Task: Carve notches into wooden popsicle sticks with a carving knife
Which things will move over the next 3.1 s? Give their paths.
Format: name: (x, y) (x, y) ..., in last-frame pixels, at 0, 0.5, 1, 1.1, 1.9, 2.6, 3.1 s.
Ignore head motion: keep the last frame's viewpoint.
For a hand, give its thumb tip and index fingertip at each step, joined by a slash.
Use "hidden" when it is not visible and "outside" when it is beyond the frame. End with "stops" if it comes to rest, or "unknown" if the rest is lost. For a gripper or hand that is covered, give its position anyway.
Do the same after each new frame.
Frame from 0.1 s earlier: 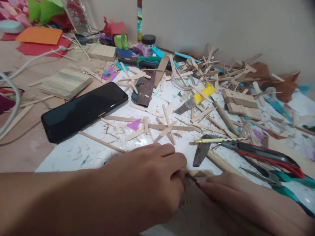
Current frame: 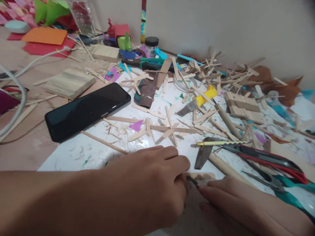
wooden-handled carving knife: (217, 204) (238, 209) (266, 216) (275, 218) (289, 202) (256, 189) (255, 202)
wooden popsicle stick: (196, 176) (198, 175) (194, 182) (196, 182) (184, 183) (182, 191) (182, 191)
left hand: (174, 181)/(171, 194) (177, 185)/(168, 195) (177, 173)/(170, 183) (174, 162)/(170, 175) (198, 192)/(175, 176) (192, 220)/(181, 182) (191, 212)/(180, 186)

